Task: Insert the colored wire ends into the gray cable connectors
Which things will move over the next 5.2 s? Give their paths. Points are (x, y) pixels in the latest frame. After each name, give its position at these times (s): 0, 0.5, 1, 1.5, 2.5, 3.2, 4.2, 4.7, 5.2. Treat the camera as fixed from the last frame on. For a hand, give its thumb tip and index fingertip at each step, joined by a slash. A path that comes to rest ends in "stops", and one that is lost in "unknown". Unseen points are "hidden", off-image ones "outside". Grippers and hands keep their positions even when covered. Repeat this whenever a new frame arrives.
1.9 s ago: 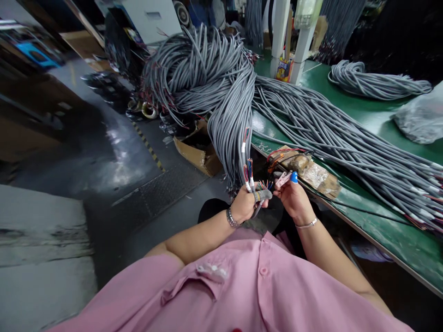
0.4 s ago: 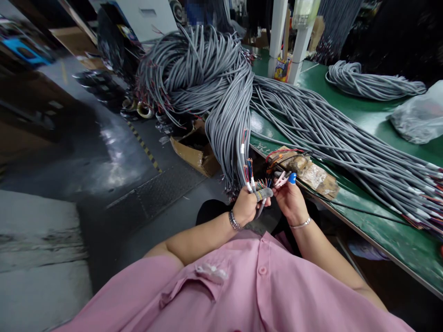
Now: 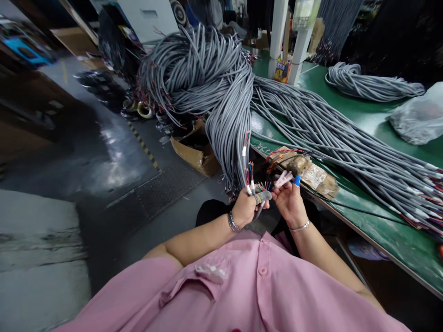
gray cables with white sleeves and colored wire ends: (248, 177) (245, 182) (255, 203) (209, 201) (257, 188) (244, 180) (251, 179) (257, 179) (257, 180)
single gray cable with colored wire ends: hidden hidden (263, 206) (270, 214) hidden hidden hidden hidden hidden
left hand: (271, 192)/(267, 200) (263, 198)/(263, 198) (263, 224)/(264, 213) (228, 216)/(235, 208) (267, 204)/(268, 206) (263, 193)/(260, 198) (268, 197)/(264, 199) (273, 194)/(269, 197) (272, 197)/(268, 200)
right hand: (297, 177)/(283, 182) (275, 197)/(272, 194) (256, 223)/(257, 220) (287, 210)/(285, 205) (271, 201)/(271, 198) (268, 199)/(269, 201) (291, 180)/(279, 183) (293, 176)/(279, 180) (297, 175)/(282, 181)

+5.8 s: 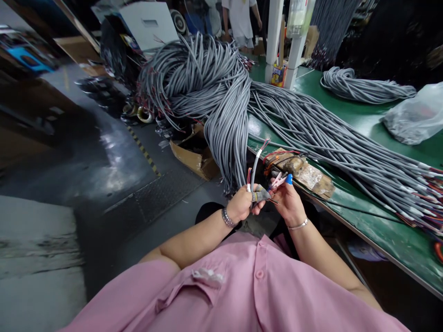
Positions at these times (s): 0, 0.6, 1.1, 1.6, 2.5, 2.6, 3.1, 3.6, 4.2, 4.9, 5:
left hand: (267, 194)/(264, 198) (264, 197)/(261, 203) (268, 191)/(264, 197) (267, 194)/(263, 199) (264, 194)/(264, 198) (266, 195)/(264, 199) (262, 197)/(259, 201) (261, 194)/(258, 202) (267, 206)/(262, 210) (262, 196)/(258, 202) (262, 195)/(258, 202)
right hand: (287, 176)/(278, 180) (291, 176)/(280, 179) (288, 176)/(277, 180) (292, 175)/(280, 179) (285, 176)/(280, 178) (285, 175)/(280, 178) (292, 178)/(278, 181) (271, 194)/(267, 195) (265, 202)/(268, 204) (272, 195)/(270, 197) (276, 192)/(272, 195)

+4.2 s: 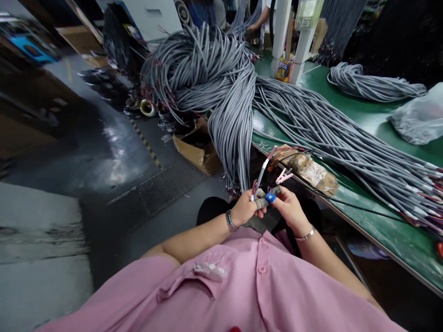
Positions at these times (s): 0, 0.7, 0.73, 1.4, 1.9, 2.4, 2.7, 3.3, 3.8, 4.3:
gray cables with white sleeves and colored wire ends: (259, 181) (249, 178) (249, 177) (257, 175) (249, 176) (253, 175) (251, 176) (255, 180) (252, 179) (255, 182)
left hand: (271, 201)/(265, 205) (266, 191)/(262, 197) (266, 190)/(262, 197) (274, 189)/(269, 196) (267, 188)/(262, 194) (271, 185)/(266, 191) (268, 189)/(263, 196) (270, 198)/(266, 204) (268, 192)/(264, 200) (269, 197)/(266, 205)
right hand: (269, 197)/(272, 199) (276, 190)/(274, 193) (280, 188)/(276, 191) (293, 172)/(283, 176) (291, 172)/(283, 175) (291, 170)/(282, 174) (298, 174)/(282, 178) (272, 193)/(273, 195) (275, 196)/(272, 193) (266, 190)/(268, 192)

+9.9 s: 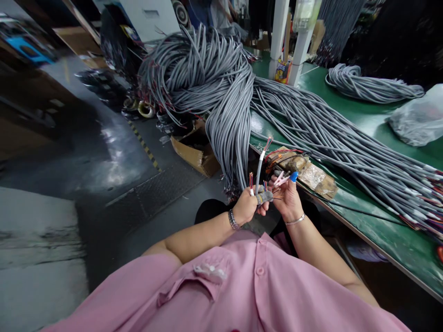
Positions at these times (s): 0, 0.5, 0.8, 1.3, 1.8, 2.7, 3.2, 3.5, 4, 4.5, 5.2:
left hand: (273, 192)/(268, 201) (272, 191)/(267, 199) (267, 195)/(263, 202) (268, 188)/(264, 196) (270, 190)/(266, 198) (265, 194)/(261, 202) (265, 199)/(261, 206) (264, 199)/(259, 206) (267, 201)/(261, 209) (266, 198)/(262, 206) (264, 197)/(260, 205)
right hand: (293, 173)/(280, 178) (294, 174)/(280, 178) (291, 175)/(282, 178) (290, 175)/(281, 179) (289, 173)/(282, 176) (296, 179)/(281, 183) (269, 197)/(269, 197) (275, 192)/(277, 192) (268, 196)/(270, 197) stops

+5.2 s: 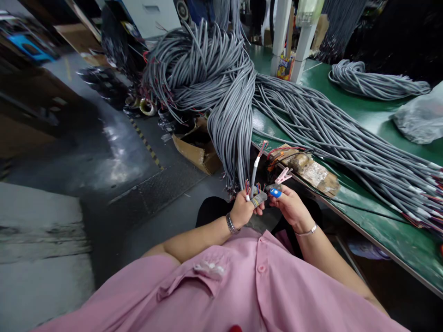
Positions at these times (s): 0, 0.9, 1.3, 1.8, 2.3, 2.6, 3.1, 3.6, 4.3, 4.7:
gray cables with white sleeves and colored wire ends: (253, 179) (256, 172) (259, 175) (261, 185) (260, 184) (250, 177) (259, 175) (257, 176) (255, 173) (259, 174)
left hand: (266, 195)/(262, 202) (273, 185)/(269, 193) (276, 187)/(269, 195) (272, 200)/(265, 206) (271, 201)/(264, 209) (267, 186)/(265, 194) (274, 186)/(271, 195) (272, 189)/(268, 197) (272, 184)/(268, 192) (275, 187)/(270, 194)
right hand: (273, 192)/(272, 193) (296, 172)/(282, 179) (298, 171)/(282, 178) (276, 197)/(278, 201) (285, 187)/(277, 193) (291, 175)/(279, 181) (290, 172)/(282, 181) (298, 172)/(281, 180) stops

